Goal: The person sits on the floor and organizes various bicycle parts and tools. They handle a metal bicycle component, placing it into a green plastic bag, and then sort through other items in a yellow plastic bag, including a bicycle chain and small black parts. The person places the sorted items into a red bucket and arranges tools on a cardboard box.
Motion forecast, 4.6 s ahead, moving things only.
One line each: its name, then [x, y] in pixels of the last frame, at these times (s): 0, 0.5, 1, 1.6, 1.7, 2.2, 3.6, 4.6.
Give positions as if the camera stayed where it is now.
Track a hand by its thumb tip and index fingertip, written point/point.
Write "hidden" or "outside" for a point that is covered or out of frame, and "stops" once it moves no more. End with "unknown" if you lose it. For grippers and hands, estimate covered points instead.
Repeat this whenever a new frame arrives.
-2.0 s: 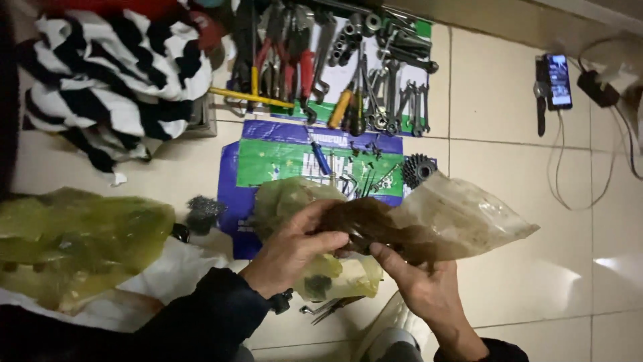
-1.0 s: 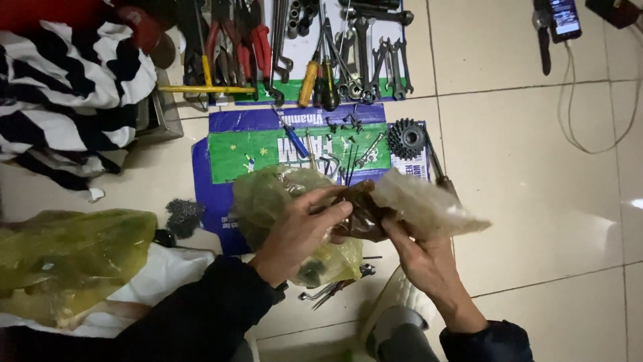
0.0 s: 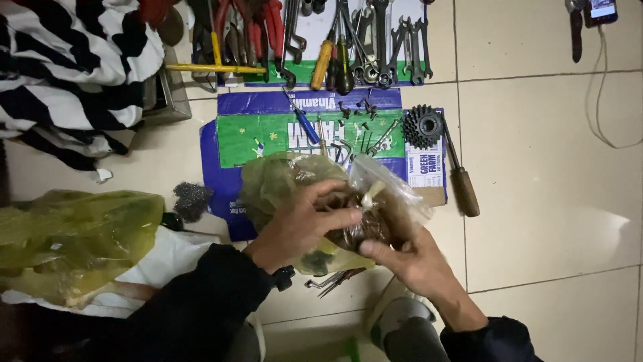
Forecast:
clear bag with brown greasy chain: [377, 214] [359, 220] [357, 213] [388, 224] [361, 260] [322, 206] [283, 206] [284, 206]
yellow plastic bag of parts: [286, 191] [286, 191] [286, 191] [302, 205] [307, 206] [294, 194] [305, 195] [308, 202]
left hand: [355, 218]/[360, 195] [347, 207]/[355, 189] [362, 204]/[346, 191] [275, 229]/[282, 205] [264, 215]/[258, 184] [243, 207]/[234, 173] [249, 221]/[249, 191] [252, 227]/[253, 194]
right hand: [365, 251]/[373, 190] [358, 253]/[363, 200] [358, 246]/[367, 200] [403, 260]/[393, 217] [368, 284]/[356, 247] [319, 222]/[332, 209] [305, 220]/[288, 193] [418, 141]/[426, 105]

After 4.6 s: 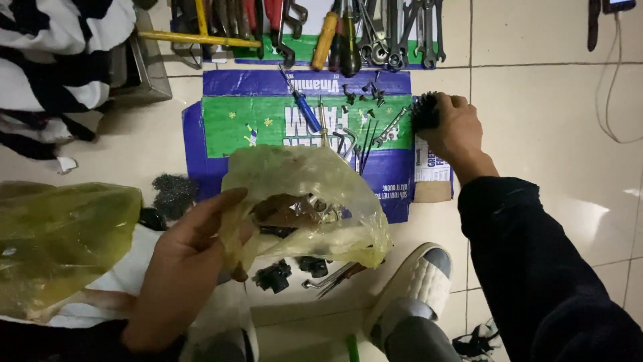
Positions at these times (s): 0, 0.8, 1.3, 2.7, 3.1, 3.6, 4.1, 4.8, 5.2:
clear bag with brown greasy chain: [286, 210] [286, 210] [286, 210] [286, 210] [286, 210] [286, 210] [286, 210] [294, 187] [280, 195]
yellow plastic bag of parts: [306, 203] [279, 214] [263, 194] [287, 209] [300, 204] [306, 200] [293, 200] [286, 186] [277, 189]
bicycle freewheel sprocket: [426, 113] [371, 214] [273, 196] hidden hidden hidden hidden [274, 216] hidden
left hand: [245, 235]/[246, 195] [239, 220]/[240, 178] [235, 223]/[230, 176] [209, 262]/[216, 265] [181, 233]/[212, 230] [211, 246]/[230, 230] [228, 256]/[245, 238] [238, 264]/[240, 234] [229, 247]/[242, 224]
right hand: [424, 135]/[436, 96] [373, 263]/[361, 197] [274, 223]/[268, 164] [347, 238]/[363, 202] [406, 196]/[393, 214] [412, 197]/[411, 178] [324, 222]/[318, 191] [329, 196]/[305, 166] [303, 219]/[295, 188]

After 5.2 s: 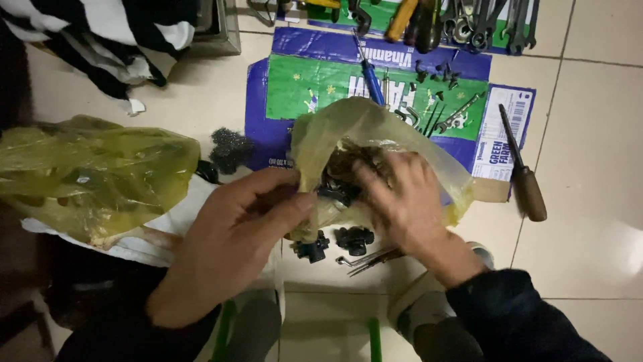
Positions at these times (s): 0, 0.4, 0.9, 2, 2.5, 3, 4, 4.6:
clear bag with brown greasy chain: [352, 166] [362, 165] [373, 162] [350, 181] stops
yellow plastic bag of parts: [367, 156] [365, 161] [374, 159] [368, 162] [366, 175] [375, 164] [360, 160] [361, 162]
left hand: [308, 206]/[316, 188] [311, 213]/[317, 199] [321, 222]/[327, 204] [295, 219]/[298, 188] [298, 229]/[301, 179] [301, 189]/[302, 162] [298, 217]/[311, 170] [296, 220]/[313, 178]
right hand: [357, 197]/[357, 164] [335, 207]/[335, 186] [331, 203]/[331, 183] [412, 201]/[445, 170] [445, 205]/[445, 180] [416, 213]/[413, 183] [348, 137]/[359, 128] [363, 130]/[369, 128]

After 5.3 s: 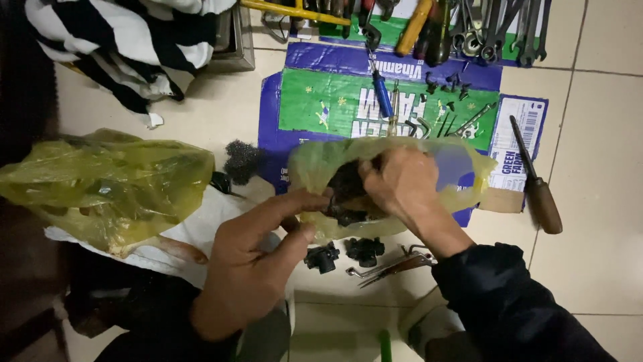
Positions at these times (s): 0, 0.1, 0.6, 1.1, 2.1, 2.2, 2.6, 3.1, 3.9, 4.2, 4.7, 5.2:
yellow plastic bag of parts: [372, 183] [372, 183] [371, 183] [348, 187] [337, 174] [337, 176] [337, 174] [333, 186] [284, 105] [291, 95] [276, 101] [276, 101]
bunch of thin wrenches and screwdriver: [392, 266] [392, 266] [392, 266] [392, 266] [392, 266] [392, 266] [392, 266] [392, 266] [392, 266] [374, 267] [373, 258] [374, 257]
left hand: [306, 238]/[321, 200] [305, 242]/[321, 203] [297, 240]/[305, 207] [329, 258]/[343, 221] [388, 224]/[417, 204] [386, 227]/[413, 191] [381, 224]/[388, 168] [364, 259]/[369, 180] [278, 94]/[281, 74] [269, 57]/[264, 63] [330, 251]/[304, 197] [325, 266]/[327, 230]
right hand: [368, 162]/[383, 173] [374, 163]/[375, 167] [417, 206]/[444, 182] [377, 257]/[368, 246] [388, 226]/[385, 191] [386, 229]/[400, 158] [385, 221]/[378, 216] [375, 221]/[363, 219] [339, 170]/[340, 133] [398, 268]/[386, 242] [387, 250]/[389, 246] [383, 243]/[390, 242]

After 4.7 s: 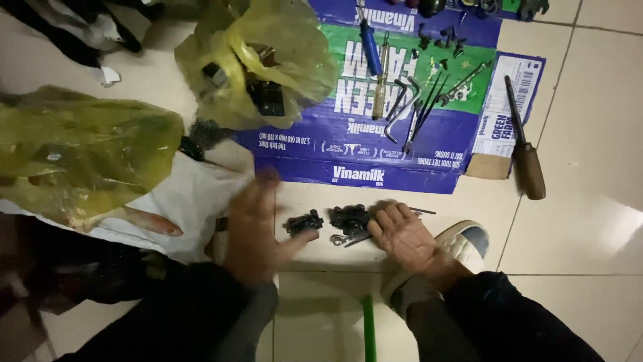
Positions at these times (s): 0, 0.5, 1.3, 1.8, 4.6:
small black bicycle part: [303, 223] [309, 231] [314, 143] [323, 146] [321, 142]
bunch of thin wrenches and screwdriver: [360, 237] [361, 236] [400, 170] [379, 141] [431, 159]
left hand: [316, 232]/[287, 176] [310, 245]/[313, 209] [331, 188]/[336, 162] [336, 182]/[336, 170] outside
right hand: [374, 228]/[376, 224] [370, 222]/[377, 220] [409, 198]/[413, 186] [390, 170]/[391, 144] [461, 255]/[453, 246]

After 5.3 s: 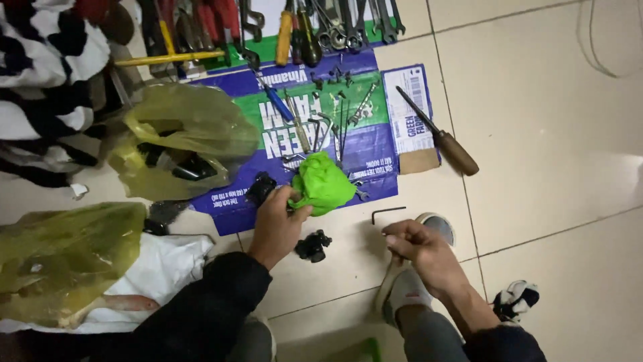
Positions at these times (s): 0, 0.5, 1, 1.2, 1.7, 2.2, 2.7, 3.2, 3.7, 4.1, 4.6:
green plastic bag: [323, 185] [327, 201] [298, 227] [309, 226] [337, 238] [347, 224] [333, 257] [342, 243] [324, 255] [316, 237] [342, 223]
left hand: [307, 211]/[298, 203] [293, 217]/[293, 199] [284, 252]/[287, 196] [302, 273]/[317, 202] [320, 278]/[318, 239] [309, 248]/[311, 231] [304, 235]/[310, 214] [321, 206]/[331, 188] [318, 205]/[323, 188] [271, 247]/[274, 200] [300, 248]/[307, 229]
right hand: [390, 241]/[382, 234] [349, 230]/[346, 223] [354, 252]/[346, 237] [353, 252]/[343, 201] [377, 233]/[370, 222] [391, 239]/[384, 221] [436, 259]/[431, 240] [325, 262]/[307, 234] [414, 275]/[378, 230] [382, 252]/[388, 251] [391, 261]/[401, 220]

